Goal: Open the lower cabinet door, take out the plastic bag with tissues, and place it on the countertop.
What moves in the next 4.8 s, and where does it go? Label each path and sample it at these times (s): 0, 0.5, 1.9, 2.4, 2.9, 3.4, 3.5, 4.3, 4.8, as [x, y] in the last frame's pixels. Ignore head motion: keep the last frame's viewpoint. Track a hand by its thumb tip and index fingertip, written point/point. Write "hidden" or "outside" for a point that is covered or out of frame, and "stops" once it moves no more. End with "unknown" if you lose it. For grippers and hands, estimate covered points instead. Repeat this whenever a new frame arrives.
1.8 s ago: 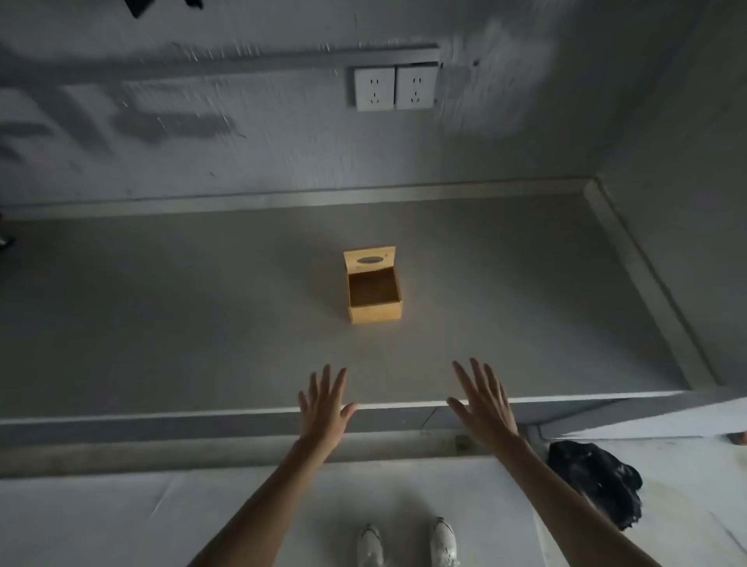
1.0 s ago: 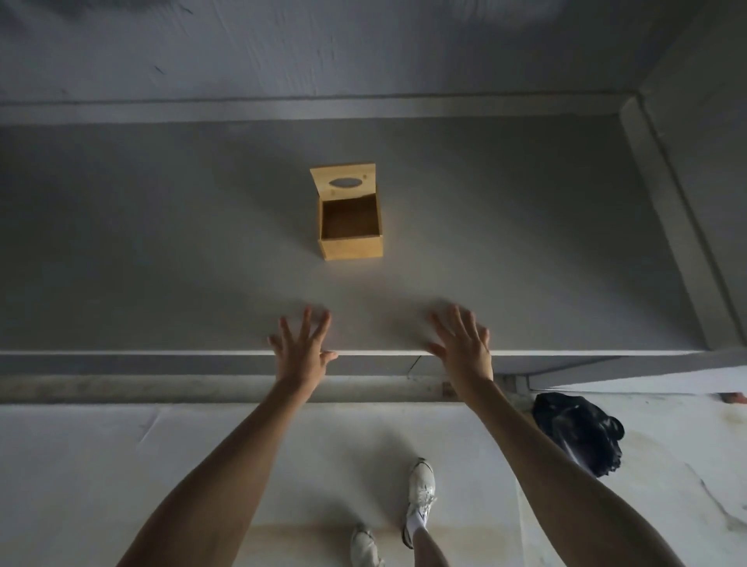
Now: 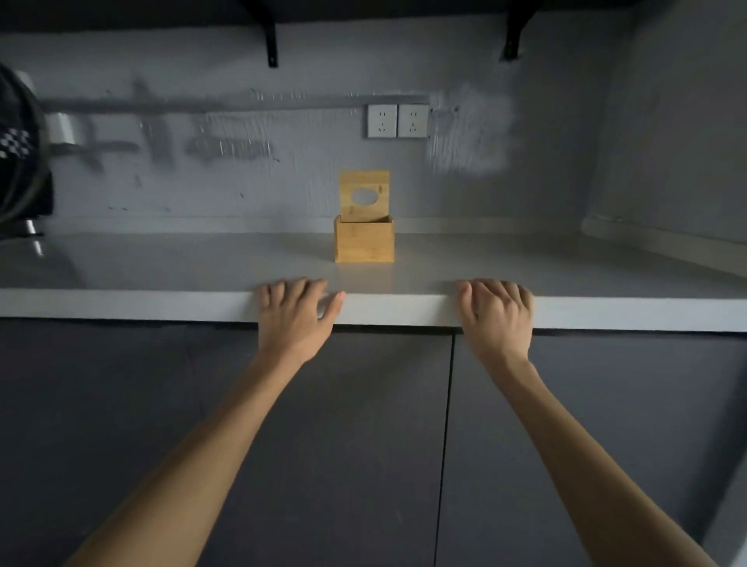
dark grey cabinet door: [327, 450] [323, 437] outside outside outside outside outside [361, 431] [343, 434]
clear plastic bag: hidden hidden [323, 413] [323, 413] [320, 406] [317, 400] [308, 422] [511, 130] [479, 181]
stack of white tissues: hidden hidden [269, 412] [269, 412] [261, 431] [252, 453] [242, 512] [465, 227] [444, 257]
left hand: [338, 297]/[323, 290] [391, 351]/[389, 320] [99, 478]/[77, 452] [77, 472]/[72, 415] [79, 469]/[76, 402] [89, 479]/[83, 433] [90, 475]/[80, 427] [374, 415]/[377, 383] [385, 389]/[355, 298]
right hand: [472, 290]/[471, 305] [484, 276]/[480, 293] [272, 469]/[286, 457] unknown

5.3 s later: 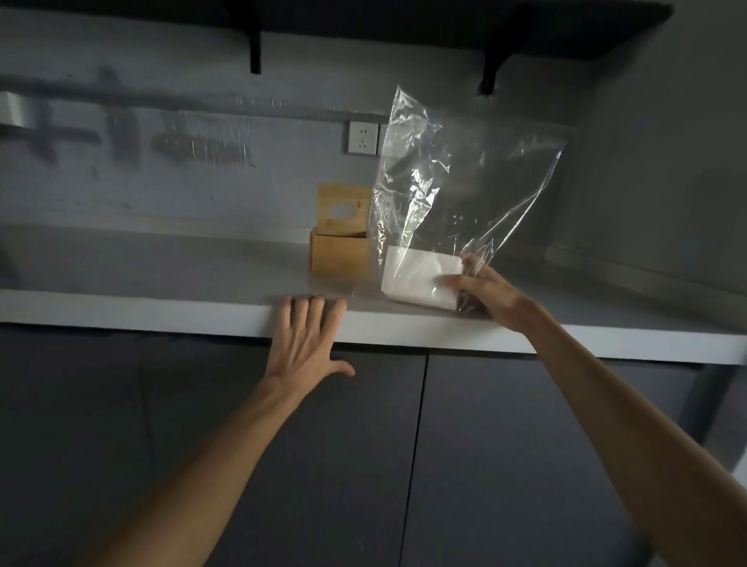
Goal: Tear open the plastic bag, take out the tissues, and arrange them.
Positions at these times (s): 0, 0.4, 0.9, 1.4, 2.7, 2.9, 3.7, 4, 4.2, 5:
clear plastic bag: [455, 205] [450, 198] [439, 182] outside [477, 71] [469, 129] [486, 150] [487, 146] [470, 144] [473, 148]
stack of white tissues: [423, 277] [408, 229] [412, 49] outside outside outside outside stops
left hand: [354, 382]/[328, 307] [347, 356]/[331, 309] [323, 258]/[323, 274] outside [419, 37]/[417, 56] [416, 101]/[416, 115] [449, 130]/[466, 130] [466, 125]/[460, 125] [457, 118]/[459, 115] [455, 110]/[455, 116]
right hand: [441, 283]/[449, 270] [433, 281]/[440, 263] [455, 216]/[446, 225] outside [524, 90]/[515, 92] [523, 144]/[518, 136] [553, 125]/[558, 121] [477, 145]/[463, 126] [476, 164]/[471, 150] [490, 176]/[475, 164]

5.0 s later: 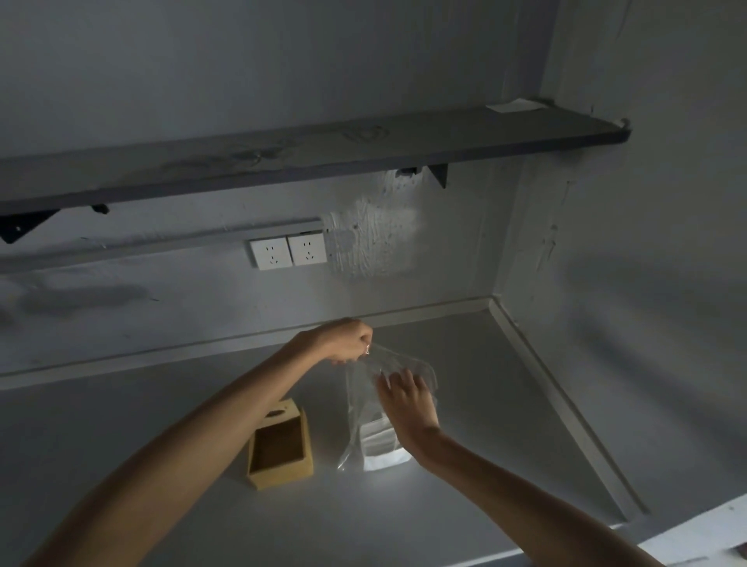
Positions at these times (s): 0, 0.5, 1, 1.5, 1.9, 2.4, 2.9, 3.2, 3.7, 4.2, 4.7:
clear plastic bag: [385, 403] [379, 407] [385, 428] [403, 425] [397, 432] [407, 430] [405, 431] [404, 430] [471, 447] [476, 456] [413, 479]
stack of white tissues: [383, 444] [383, 444] [383, 444] [383, 444] [383, 444] [383, 444] [392, 452] [396, 449] [380, 478] [415, 436] [354, 466]
left hand: [361, 343]/[362, 353] [368, 339]/[358, 343] [352, 376]/[368, 348] [378, 450]/[349, 403] [358, 446]/[351, 409] [373, 420]/[373, 426] [353, 419]/[356, 427] [351, 415]/[352, 421] [423, 353]/[417, 345] [388, 428]/[390, 426] [321, 477]/[323, 471]
right hand: [405, 435]/[392, 400] [408, 465]/[386, 461] [427, 430]/[412, 391] [465, 440]/[437, 411] [442, 425]/[413, 411] [431, 436]/[405, 428] [390, 476]/[385, 435] [386, 454]/[386, 418] [397, 462]/[389, 454] [418, 433]/[405, 430] [356, 482]/[347, 458]

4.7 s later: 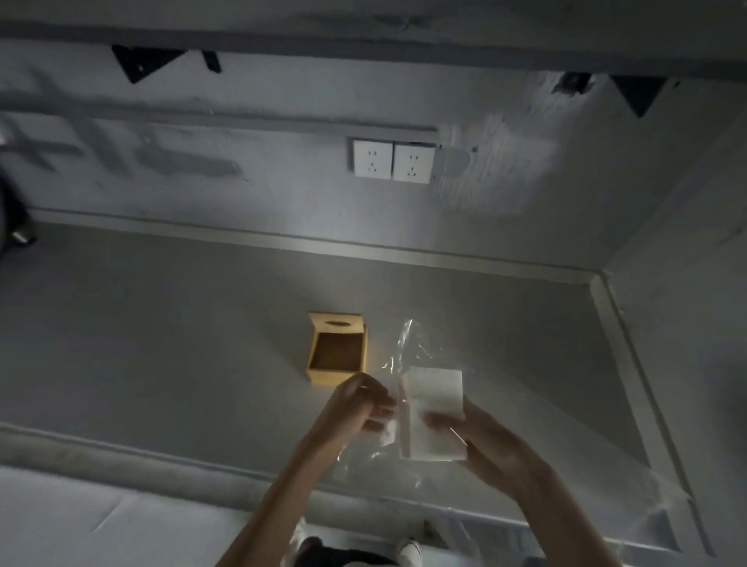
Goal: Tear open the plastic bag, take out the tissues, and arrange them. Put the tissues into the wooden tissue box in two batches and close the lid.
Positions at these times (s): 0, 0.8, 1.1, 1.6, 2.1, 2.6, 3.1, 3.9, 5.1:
clear plastic bag: [467, 433] [221, 337] [217, 344] [233, 341] stops
stack of white tissues: [432, 413] [269, 330] [254, 358] [261, 390] [394, 413] [450, 423] [443, 436] [443, 442] [450, 442]
left hand: [382, 402]/[386, 397] [148, 366]/[156, 364] [189, 397]/[190, 389] [239, 381]/[238, 375] [399, 446]/[370, 365] [437, 447]/[428, 378] [424, 461]/[424, 411] stops
right hand: [422, 423]/[412, 395] [312, 348]/[323, 337] [295, 370]/[309, 367] [300, 402]/[306, 393] [399, 435]/[408, 407] [456, 460]/[462, 412] [449, 469]/[470, 424] [442, 458]/[452, 412] [456, 465]/[458, 424]

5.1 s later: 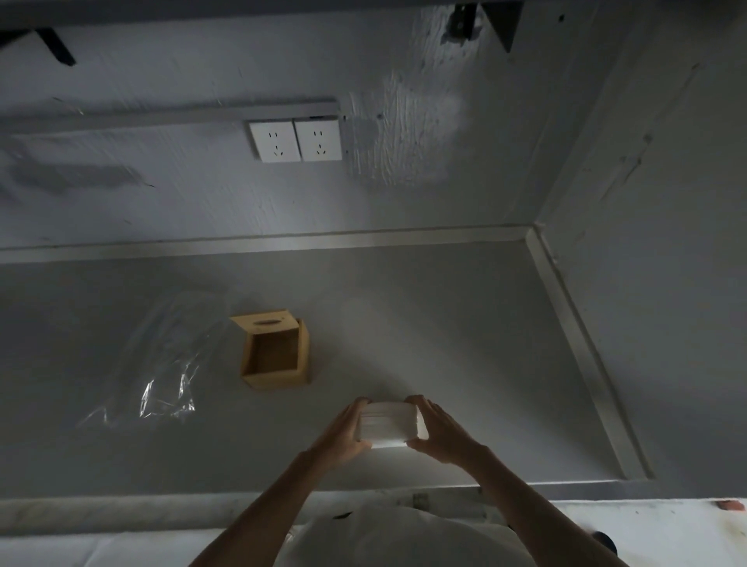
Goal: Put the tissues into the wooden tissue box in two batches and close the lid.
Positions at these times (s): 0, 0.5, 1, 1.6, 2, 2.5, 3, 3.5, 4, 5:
stack of white tissues: [389, 423] [390, 419] [394, 427] [347, 446] [276, 437] [269, 448] [259, 402] [269, 347] [276, 354] [281, 358]
left hand: [372, 444]/[369, 400] [363, 420]/[366, 424] [378, 434]/[373, 427] [325, 465]/[328, 431] [252, 453]/[264, 424] [244, 463]/[252, 433] [191, 354]/[203, 333] [239, 308]/[251, 307] [236, 304]/[251, 305] [232, 305]/[250, 308]
right hand: [407, 443]/[407, 402] [412, 414]/[411, 414] [415, 429]/[421, 408] [366, 457]/[358, 424] [302, 455]/[290, 427] [290, 476]/[286, 426] [259, 404]/[265, 373] [271, 342]/[261, 323] [275, 344]/[269, 338] [279, 346]/[287, 350]

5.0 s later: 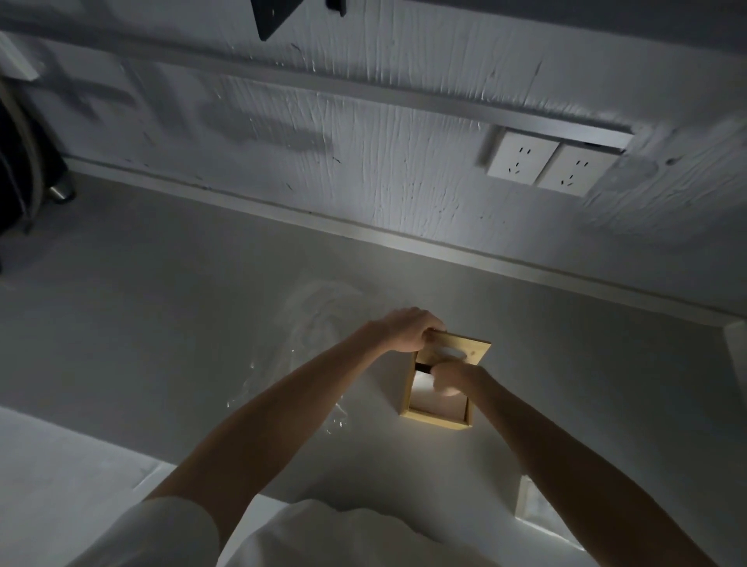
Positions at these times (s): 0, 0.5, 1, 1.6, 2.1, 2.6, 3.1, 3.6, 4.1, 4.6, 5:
stack of white tissues: [539, 510] [539, 510] [539, 510] [539, 510] [539, 510] [549, 509] [548, 512] [565, 519] [569, 533] [559, 528] [570, 514]
left hand: [417, 335]/[434, 342] [429, 342]/[429, 343] [445, 346]/[434, 336] [412, 353]/[406, 330] [429, 399]/[425, 380] [512, 495]/[496, 472] [544, 517]/[527, 479] [539, 529]/[546, 509] [551, 543]/[554, 518] [544, 536]/[544, 511] [550, 509]/[551, 482]
right hand: [442, 386]/[443, 387] [431, 391]/[425, 381] [421, 381]/[418, 374] [454, 403]/[449, 391] [462, 402]/[467, 390] [577, 519]/[590, 520] [569, 534]/[569, 526] [595, 548]/[594, 514] [597, 554]/[598, 528] [577, 555]/[579, 506] [579, 510]/[566, 484]

